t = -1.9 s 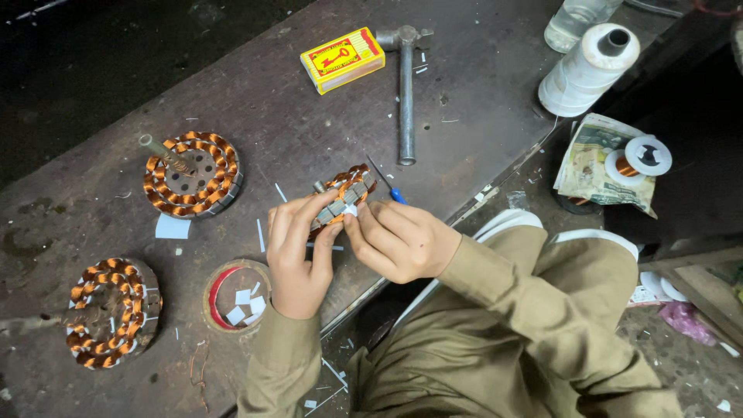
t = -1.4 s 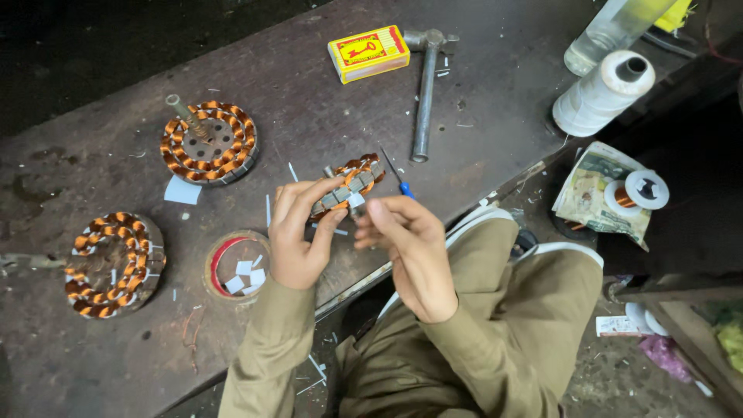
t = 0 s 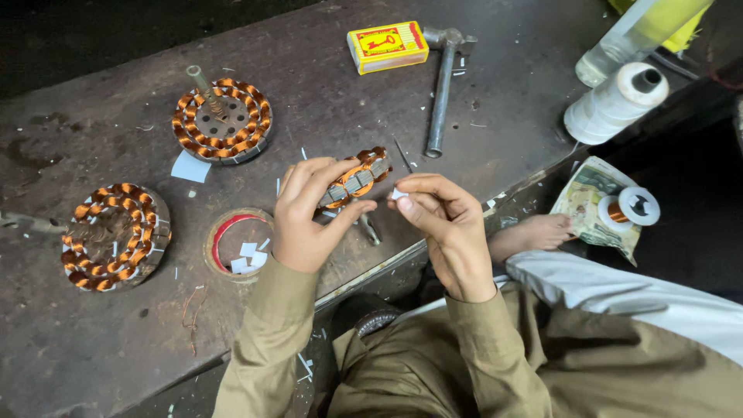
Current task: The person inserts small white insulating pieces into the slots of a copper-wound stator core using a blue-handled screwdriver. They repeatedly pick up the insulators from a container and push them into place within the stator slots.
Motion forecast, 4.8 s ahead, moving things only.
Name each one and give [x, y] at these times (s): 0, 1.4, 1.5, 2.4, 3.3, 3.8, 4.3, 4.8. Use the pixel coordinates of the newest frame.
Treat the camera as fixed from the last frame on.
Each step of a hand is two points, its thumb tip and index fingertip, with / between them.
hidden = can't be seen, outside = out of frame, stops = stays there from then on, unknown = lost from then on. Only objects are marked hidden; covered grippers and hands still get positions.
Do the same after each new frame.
small white insulating piece: [398, 195] [384, 192] [384, 193] [379, 189] [373, 186] stops
right hand: [402, 208]/[403, 185] [404, 202]/[397, 191] [407, 203]/[395, 192] [392, 205]/[385, 195] [386, 193]/[379, 191] [381, 195]/[372, 189] [384, 192]/[378, 190] [388, 201]/[373, 190]

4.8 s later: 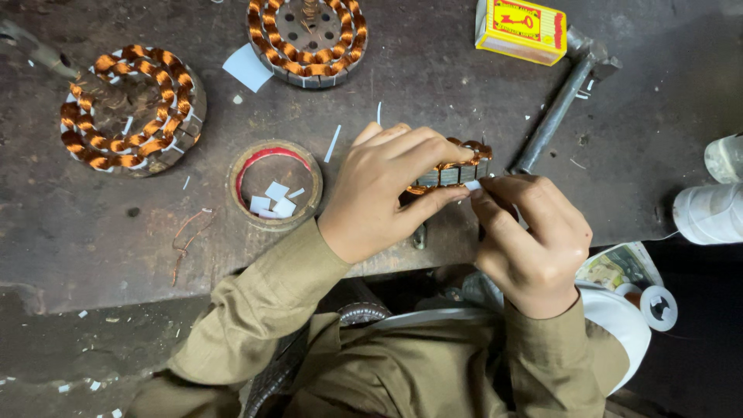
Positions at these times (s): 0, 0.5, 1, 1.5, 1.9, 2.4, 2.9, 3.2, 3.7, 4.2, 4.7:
copper-wound stator core: [442, 170] [445, 171] [450, 172] [451, 170] [456, 169] [457, 162] [449, 168] [445, 164] [456, 166] [455, 164] [463, 168]
left hand: [464, 195]/[463, 157] [458, 198]/[468, 158] [453, 201]/[471, 158] [454, 200]/[471, 155] [457, 196]/[475, 154] [465, 188]/[476, 150] [463, 195]/[475, 154] [459, 191]/[470, 150] [462, 194]/[471, 154] [459, 194]/[471, 151] [449, 200]/[469, 155]
right hand: [481, 208]/[480, 190] [475, 208]/[472, 194] [471, 201]/[472, 205] [484, 207]/[485, 201] [507, 207]/[509, 209] [489, 209]/[493, 191] [491, 212]/[488, 189] [480, 192]/[482, 193] [482, 199]/[486, 200] [479, 198]/[481, 186] [474, 207]/[477, 187]

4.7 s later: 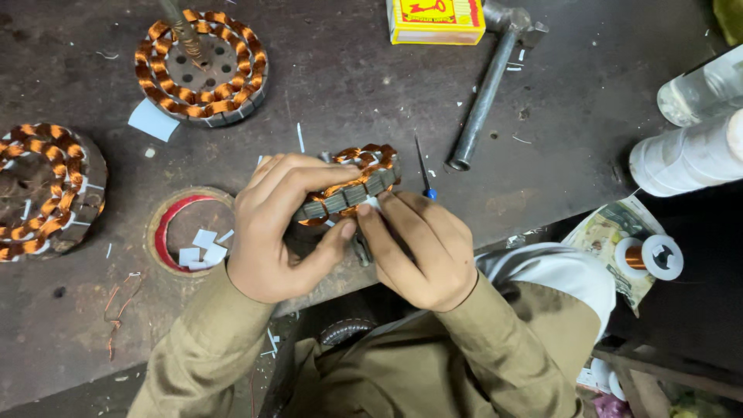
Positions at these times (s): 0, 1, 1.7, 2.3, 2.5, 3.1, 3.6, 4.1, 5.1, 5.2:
blue-handled screwdriver: [428, 189] [428, 189] [447, 184] [500, 211] [486, 210] [480, 206] [465, 252] [458, 180] [446, 250] [465, 223]
small white insulating piece: [370, 202] [439, 202] [438, 186] stops
left hand: [346, 224]/[345, 177] [363, 229]/[350, 181] [372, 230]/[358, 171] [376, 225]/[359, 181] [374, 223]/[354, 180] [370, 225]/[352, 181] [361, 210]/[360, 173] [360, 212]/[361, 170] [361, 216]/[365, 173] [354, 218]/[366, 177]
right hand: [381, 224]/[366, 208] [452, 199]/[451, 179] [465, 205]/[489, 207] [572, 213]/[577, 201] [555, 216]/[569, 199] [561, 207]/[551, 200] [528, 259]/[529, 238] [553, 147]/[502, 122] [484, 252]/[490, 221] [507, 230]/[505, 205]

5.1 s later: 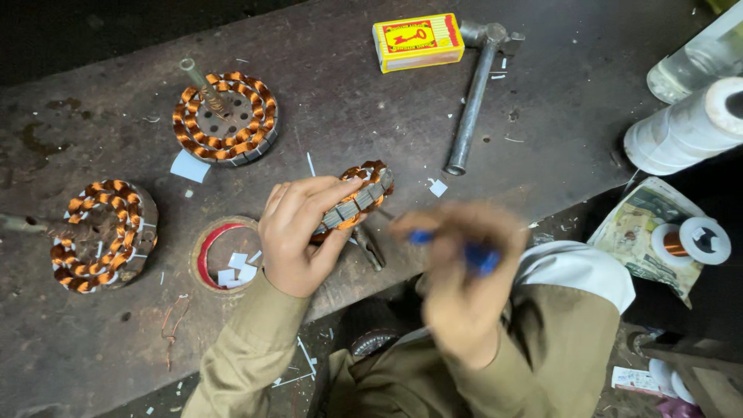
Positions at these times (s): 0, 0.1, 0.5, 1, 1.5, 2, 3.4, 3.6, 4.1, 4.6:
copper-wound stator core: [352, 200] [353, 200] [350, 202] [348, 203] [340, 208] [341, 206] [323, 213] [321, 213] [321, 216] [320, 208]
blue-handled screwdriver: [432, 238] [449, 213] [344, 314] [410, 293] [431, 229] [435, 214] [392, 182] [380, 185] [350, 197] [371, 137]
left hand: [356, 218]/[351, 179] [351, 221]/[353, 183] [347, 227]/[346, 183] [349, 225]/[350, 183] [364, 232]/[340, 192] [369, 228]/[339, 199] [361, 238]/[303, 198] [359, 240]/[305, 202] [357, 237]/[321, 206] [358, 230]/[324, 204]
right hand: [445, 228]/[453, 203] [466, 209]/[469, 190] [312, 295]/[346, 274] [386, 293]/[399, 277] [435, 221]/[470, 211] [439, 210]/[477, 191] [392, 177]/[436, 152] [375, 183]/[426, 157] [334, 214]/[365, 161] [346, 160]/[375, 108]

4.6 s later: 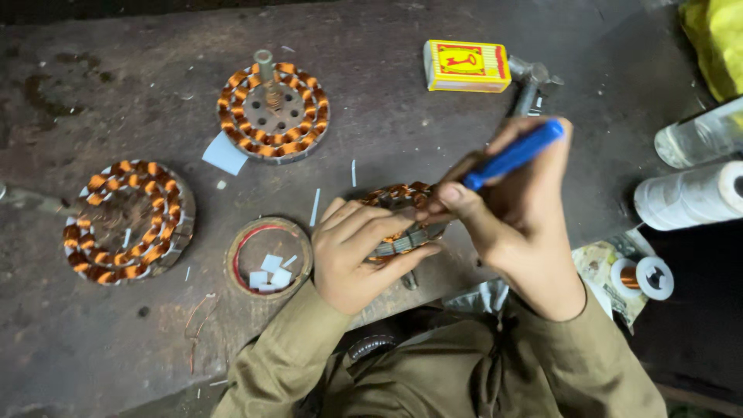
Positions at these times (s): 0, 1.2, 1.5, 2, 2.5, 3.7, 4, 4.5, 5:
copper-wound stator core: [397, 225] [396, 223] [393, 227] [404, 234] [413, 233] [412, 233] [411, 238] [421, 232] [425, 234]
blue-handled screwdriver: [488, 173] [515, 183] [461, 179] [581, 218] [535, 246] [455, 214] stops
small white insulating piece: hidden hidden hidden hidden hidden [469, 210] [460, 220] [441, 241] [435, 248]
left hand: [431, 252]/[407, 223] [426, 256]/[415, 218] [428, 253]/[409, 222] [426, 256]/[409, 225] [432, 257]/[416, 224] [421, 248]/[415, 224] [422, 253]/[418, 227] [432, 255]/[426, 228] [433, 260]/[429, 225]
right hand: [449, 188]/[500, 147] [473, 190]/[532, 162] [435, 202]/[460, 158] [506, 198]/[569, 172] [496, 235]/[541, 233] [476, 226]/[480, 208] [484, 231]/[491, 220] [472, 258]/[471, 249] [478, 265]/[464, 254]

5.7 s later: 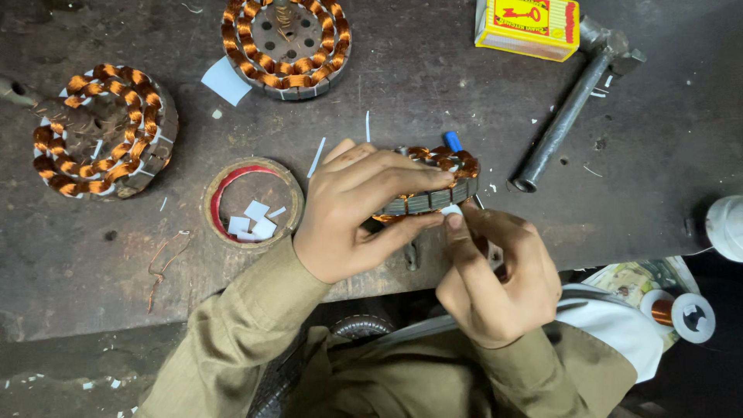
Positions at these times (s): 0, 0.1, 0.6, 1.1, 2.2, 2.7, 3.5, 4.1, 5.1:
copper-wound stator core: [425, 187] [423, 188] [420, 188] [422, 188] [416, 186] [416, 187] [431, 194] [409, 194] [418, 198]
blue-handled screwdriver: [470, 186] [470, 186] [470, 186] [470, 186] [470, 186] [470, 186] [470, 186] [538, 362] [489, 307]
small white insulating piece: [450, 210] [450, 210] [450, 205] [448, 207] [436, 204] [443, 205] hidden hidden hidden
left hand: [432, 221]/[441, 176] [432, 220]/[441, 178] [427, 220]/[442, 173] [427, 227]/[440, 176] [444, 217]/[424, 183] [448, 232]/[426, 179] [438, 225]/[421, 177] [422, 224]/[414, 174] [424, 224]/[428, 183]
right hand: [459, 222]/[452, 216] [461, 222]/[454, 214] [454, 219]/[448, 210] [457, 218]/[454, 220] [440, 219]/[445, 166] [441, 247]/[449, 166] [476, 193]/[496, 195] [508, 314]/[565, 232] [473, 254]/[476, 243]

